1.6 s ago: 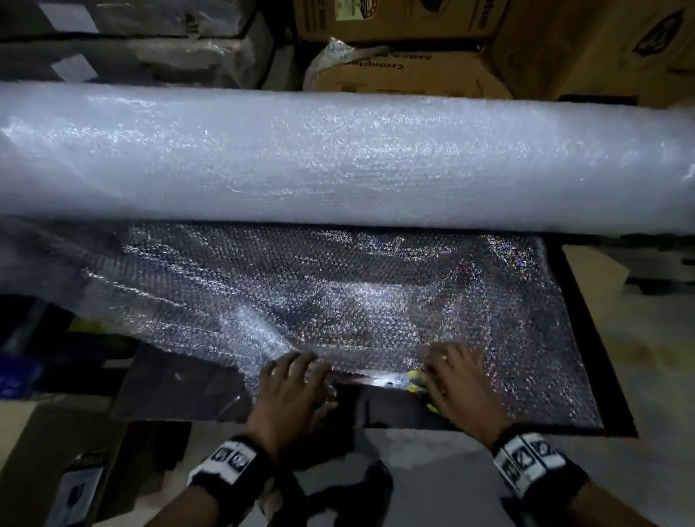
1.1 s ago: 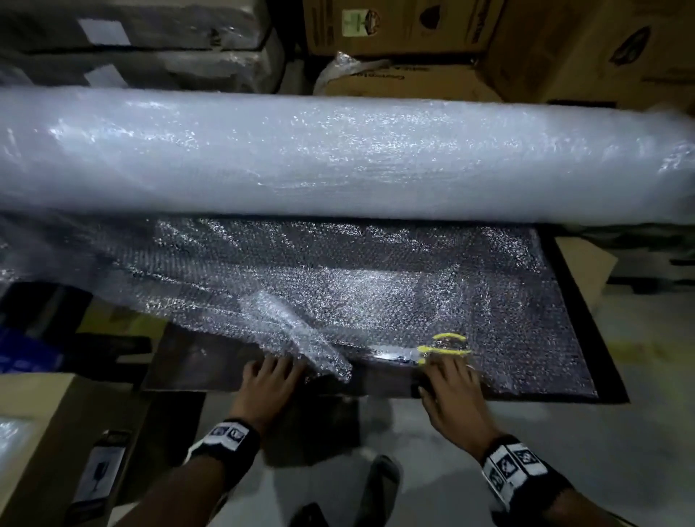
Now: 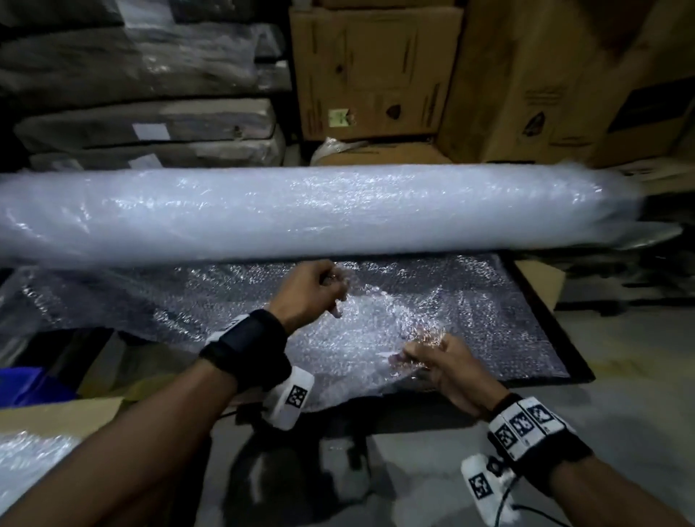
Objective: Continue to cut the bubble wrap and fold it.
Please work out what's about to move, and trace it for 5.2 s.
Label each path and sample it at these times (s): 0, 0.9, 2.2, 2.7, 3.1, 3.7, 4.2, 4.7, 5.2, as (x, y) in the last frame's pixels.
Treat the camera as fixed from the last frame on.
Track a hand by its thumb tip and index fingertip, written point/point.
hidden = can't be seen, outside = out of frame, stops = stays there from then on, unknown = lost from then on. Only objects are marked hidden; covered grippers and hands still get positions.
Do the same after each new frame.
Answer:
small bubble wrap piece: (364, 337) (531, 308) (521, 323) (503, 334) (504, 333) (511, 339) (513, 339) (516, 339) (510, 342)
left hand: (342, 285)/(342, 288) (512, 244)/(511, 245) (486, 316)/(484, 312) (465, 328)/(462, 325) (471, 324)/(458, 322) (513, 304)/(504, 293) (509, 300)/(513, 302) (514, 299)/(522, 300) (512, 300)/(514, 301)
right hand: (405, 348)/(405, 342) (585, 289)/(559, 285) (560, 327)/(556, 323) (541, 335)/(542, 331) (545, 345)/(545, 336) (550, 363)/(558, 352) (555, 367)/(560, 355) (562, 364)/(563, 360) (554, 365)/(569, 365)

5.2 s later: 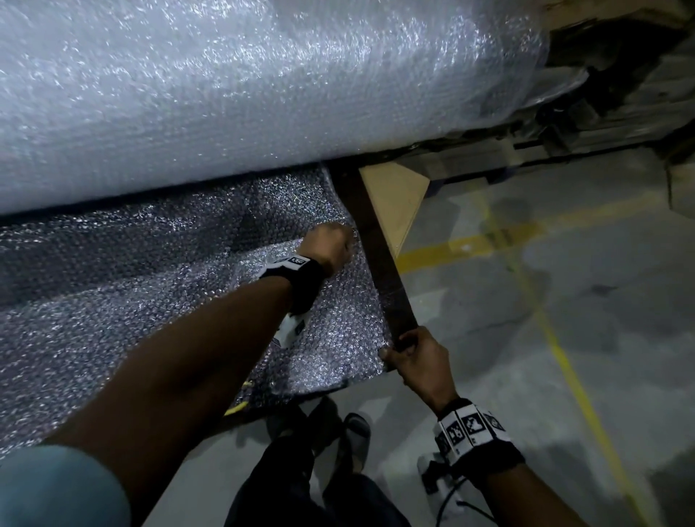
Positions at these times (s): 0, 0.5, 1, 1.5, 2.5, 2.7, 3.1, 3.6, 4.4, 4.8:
yellow-handled scissors: (240, 398) (240, 398) (240, 398) (240, 398) (240, 398) (240, 398) (240, 398) (240, 398) (141, 456) (151, 445)
small bubble wrap piece: (335, 315) (318, 316) stops
left hand: (343, 249)/(347, 248) (274, 285)/(262, 267) (230, 423)/(216, 390) (210, 424)/(207, 390) (287, 380)/(273, 355) (282, 402)/(277, 373) (177, 465)/(163, 433) (180, 446)/(176, 425) (211, 443)/(223, 427) (209, 428)/(215, 413)
right hand: (378, 351)/(400, 342) (353, 342)/(355, 337) (322, 374)/(318, 342) (283, 401)/(318, 348) (325, 373)/(326, 357) (329, 367)/(326, 352) (312, 380)/(315, 355) (266, 421)/(262, 398) (256, 408)/(259, 393) (254, 405)/(258, 389)

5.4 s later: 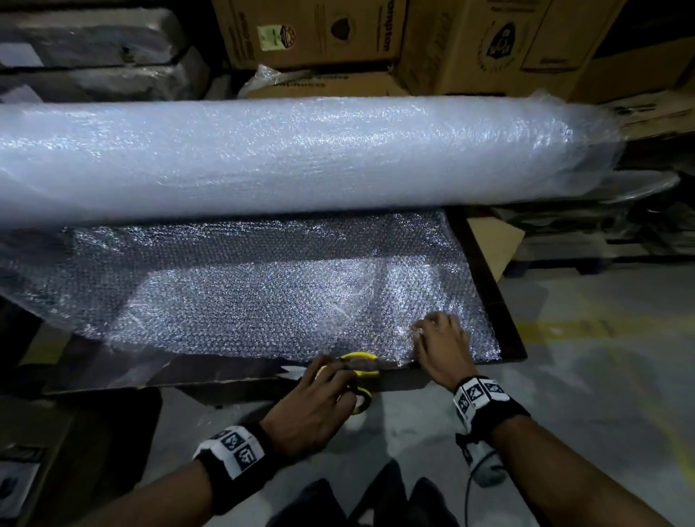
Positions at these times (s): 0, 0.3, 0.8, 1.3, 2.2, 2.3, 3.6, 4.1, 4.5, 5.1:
yellow-handled scissors: (342, 374) (350, 344) (396, 333) (400, 335) (402, 325) (403, 327) (448, 320) (432, 415) (416, 418) (402, 413)
left hand: (344, 401)/(344, 402) (351, 374)/(356, 363) (400, 341)/(392, 342) (355, 361)/(363, 307) (386, 313)/(380, 309) (392, 317)/(385, 310) (359, 369)/(364, 338) (359, 367)/(358, 354) (365, 368)/(364, 350) (370, 363)/(371, 342)
right hand: (417, 335)/(417, 330) (424, 339)/(428, 328) (426, 293)/(420, 314) (441, 326)/(433, 337) (430, 359)/(422, 323) (427, 360)/(418, 317) (443, 345)/(451, 352) (428, 426)/(416, 452) (422, 422)/(399, 452) (404, 415)/(387, 444)

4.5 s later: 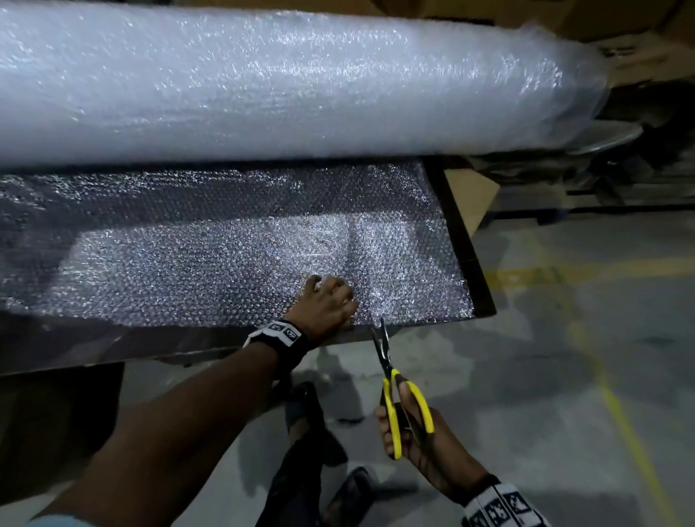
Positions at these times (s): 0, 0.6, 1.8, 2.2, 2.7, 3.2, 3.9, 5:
yellow-handled scissors: (393, 384) (379, 379) (385, 363) (385, 361) (380, 357) (379, 351) (378, 340) (381, 326)
left hand: (340, 331)/(338, 313) (345, 326)/(346, 305) (350, 324)/(349, 315) (349, 337)/(350, 314) (332, 336)/(346, 324) (331, 334)/(351, 315) (330, 335)/(351, 313) (326, 341)/(345, 324)
right hand: (400, 387)/(376, 414) (382, 382)/(364, 408) (378, 370)/(373, 395) (370, 359)/(374, 394) (361, 353)/(370, 389) (361, 340)/(366, 382) (360, 327)/(366, 371) (368, 308)/(372, 348)

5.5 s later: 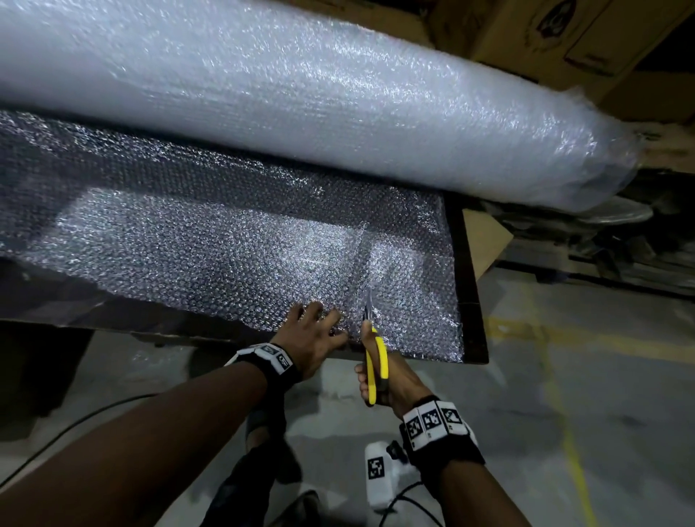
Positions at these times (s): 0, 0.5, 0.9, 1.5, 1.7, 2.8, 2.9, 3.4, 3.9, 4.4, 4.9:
yellow-handled scissors: (372, 339) (374, 331) (378, 320) (379, 316) (381, 314) (383, 312) (384, 312) (386, 316) (387, 321) (386, 309) (382, 299)
left hand: (322, 348)/(341, 330) (322, 346)/(341, 331) (313, 361)/(337, 341) (351, 321)/(358, 297) (349, 330)/(357, 298) (349, 372)/(362, 340) (349, 368)/(363, 338) (343, 374)/(359, 344) (334, 382)/(359, 343) (330, 382)/(355, 350) (331, 384)/(357, 350)
right hand: (360, 319)/(352, 364) (358, 317)/(359, 358) (365, 302)/(360, 348) (363, 299)/(368, 340) (371, 296)/(370, 339) (368, 297)/(371, 340) (373, 294)/(371, 339) (373, 294)/(370, 340) (374, 304)/(372, 347) (372, 289)/(368, 337) (367, 283)/(368, 324)

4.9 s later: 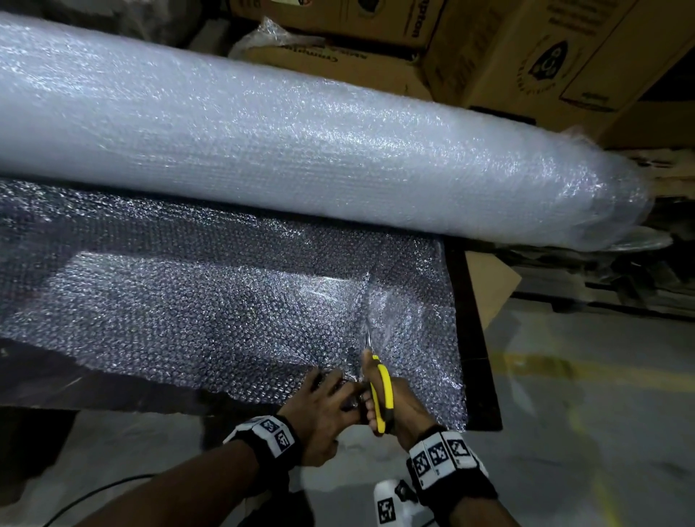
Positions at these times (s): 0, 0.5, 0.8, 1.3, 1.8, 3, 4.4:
yellow-handled scissors: (377, 367) (376, 355) (376, 353) (376, 343) (374, 337) (381, 345) (384, 326)
left hand: (324, 464)/(353, 421) (335, 441)/(362, 405) (332, 443)/(359, 407) (334, 439)/(360, 400) (331, 440)/(359, 397) (331, 437)/(362, 403) (309, 473)/(336, 429)
right hand: (359, 351)/(362, 395) (362, 337)/(361, 386) (363, 331)/(361, 379) (359, 321)/(362, 369) (363, 316)/(358, 363) (379, 321)/(367, 373) (383, 300)/(363, 354)

